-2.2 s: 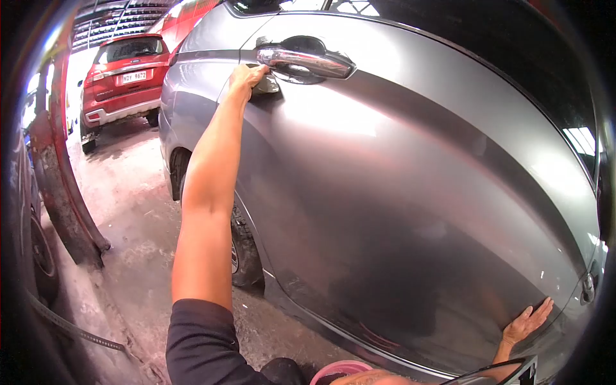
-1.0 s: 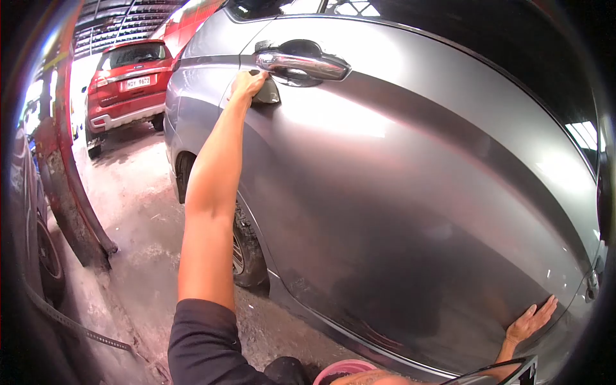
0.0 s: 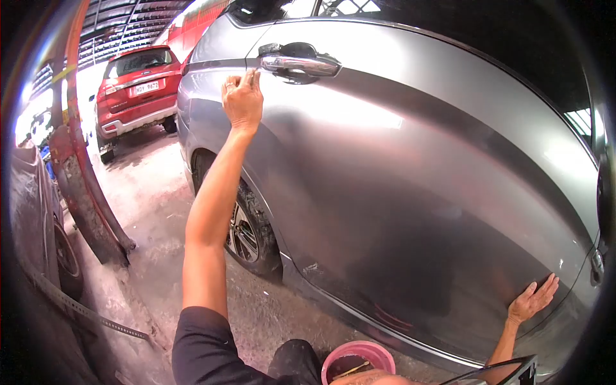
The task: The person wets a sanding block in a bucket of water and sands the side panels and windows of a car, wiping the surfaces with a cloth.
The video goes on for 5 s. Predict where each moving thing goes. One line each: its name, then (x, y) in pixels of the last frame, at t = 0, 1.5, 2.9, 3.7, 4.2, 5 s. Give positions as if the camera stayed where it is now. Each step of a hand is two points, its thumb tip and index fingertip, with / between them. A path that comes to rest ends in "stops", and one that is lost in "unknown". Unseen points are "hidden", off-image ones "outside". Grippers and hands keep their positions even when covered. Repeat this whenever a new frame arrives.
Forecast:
gray-green sandpaper piece: (238, 81) (284, 96) hidden (341, 354) (304, 343) (245, 316)
pink plastic bucket: (358, 367) (358, 367) (358, 367) (359, 372) (349, 371) (255, 324)
left hand: (266, 75)/(261, 73) (283, 98)/(291, 85) (328, 193)/(325, 177) (346, 353)/(343, 348) (324, 359)/(321, 355) (245, 311)/(245, 309)
right hand: (537, 281)/(554, 271) (538, 281)/(554, 272) (535, 280)/(542, 276) (536, 282)/(553, 275) (519, 289)/(541, 285) (309, 283)/(331, 272)

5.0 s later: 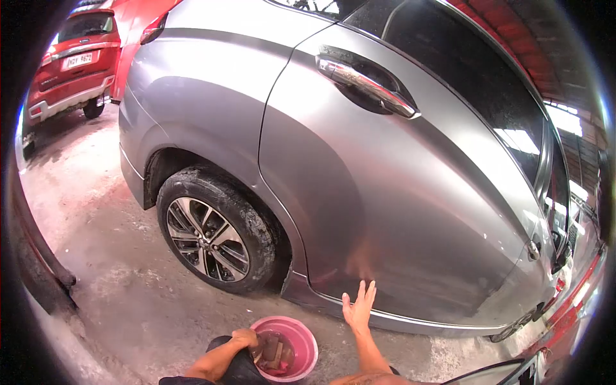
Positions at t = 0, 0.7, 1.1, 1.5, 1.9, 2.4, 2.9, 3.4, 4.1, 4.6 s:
gray-green sandpaper piece: (256, 345) (276, 347) hidden hidden hidden (343, 119) (332, 98) (326, 92) stops
left hand: (256, 339)/(251, 336) (278, 338)/(275, 345) (289, 278)/(283, 262) (341, 165)/(331, 133) (331, 166)/(322, 137) stops
right hand: (345, 295)/(363, 281) (277, 359)/(281, 331) (275, 350)/(275, 331) (279, 348)/(277, 333) (311, 321)/(303, 314) (350, 129)/(353, 106) (340, 107)/(342, 90) (339, 98)/(337, 89) stops

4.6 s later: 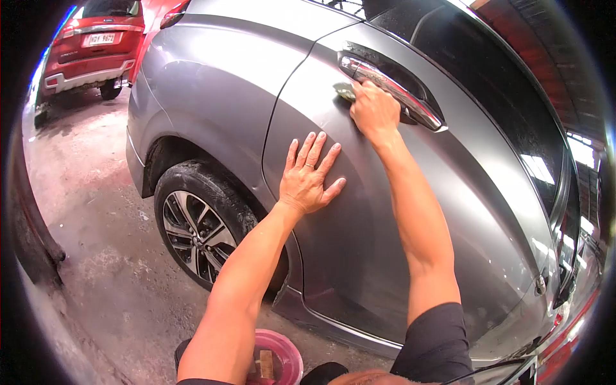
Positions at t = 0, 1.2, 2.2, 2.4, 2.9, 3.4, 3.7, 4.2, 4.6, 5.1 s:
gray-green sandpaper piece: (345, 91) (356, 101) (350, 88) (351, 89) (350, 93) (344, 85) (344, 84) (348, 88) (344, 85) (366, 115)
right hand: (360, 98)/(358, 88) (368, 108)/(367, 100) (361, 96)/(360, 90) (359, 96)/(360, 90) (360, 101)/(361, 95) (356, 94)/(357, 89) (354, 90)/(354, 84) (357, 95)/(358, 89) (355, 91)/(356, 86) (381, 120)/(377, 111)

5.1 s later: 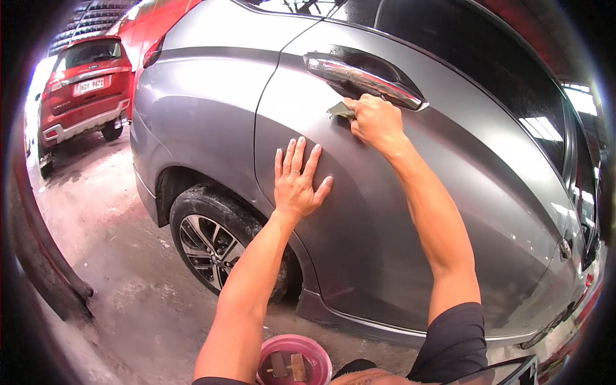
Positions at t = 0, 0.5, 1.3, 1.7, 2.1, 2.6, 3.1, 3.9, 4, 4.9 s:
gray-green sandpaper piece: (341, 111) (340, 106) (325, 97) (341, 109) (400, 119) (322, 354) stops
right hand: (356, 112)/(351, 104) (355, 112)/(348, 101) (340, 100)/(339, 97) (360, 110)/(351, 99) (417, 123)/(403, 107) (319, 360)/(328, 343) stops

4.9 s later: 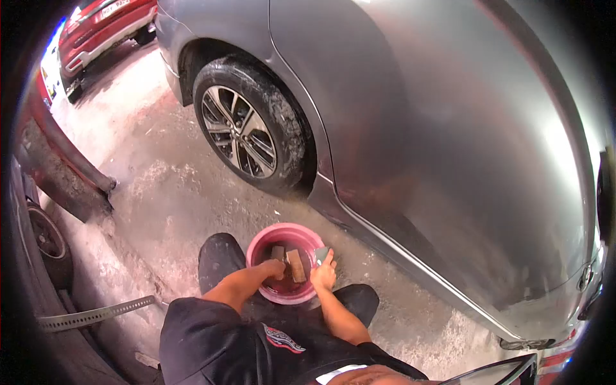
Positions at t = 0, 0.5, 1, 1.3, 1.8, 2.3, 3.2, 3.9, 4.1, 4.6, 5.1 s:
pink cloth: hidden hidden (290, 263) (290, 263) (289, 262) (401, 56) outside (557, 135) (565, 179) (507, 234) (387, 200)
left hand: (282, 273)/(279, 269) (285, 287)/(282, 281) (283, 257)/(278, 255) (272, 277)/(270, 272) (293, 256)/(296, 257) (419, 72)/(412, 58) outside (561, 168)/(565, 152) (564, 211)/(569, 200) (496, 250)/(506, 251) (376, 212)/(387, 213)

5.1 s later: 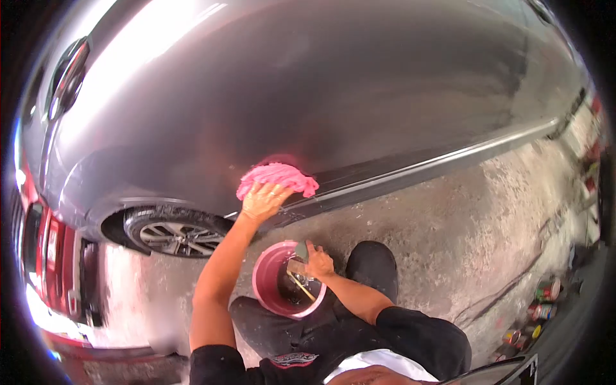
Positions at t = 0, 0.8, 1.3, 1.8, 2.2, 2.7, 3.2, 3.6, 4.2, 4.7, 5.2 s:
pink cloth: (277, 179) (193, 203) (278, 256) (310, 277) (316, 271) (310, 276) (301, 284) (309, 276) (309, 277) (308, 276) (304, 278)
left hand: (281, 195)/(288, 187) (212, 186)/(187, 191) (285, 266)/(279, 259) (315, 292)/(314, 291) (319, 292)/(318, 271) (313, 292)/(317, 284) (302, 303)/(307, 280) (311, 293)/(318, 281) (312, 292)/(317, 286) (312, 288)/(314, 272) (309, 297)/(311, 274)
right hand: (295, 262)/(310, 239) (299, 259)/(303, 237) (307, 258)/(306, 237) (304, 262)/(306, 241) (309, 259)/(308, 242) stops

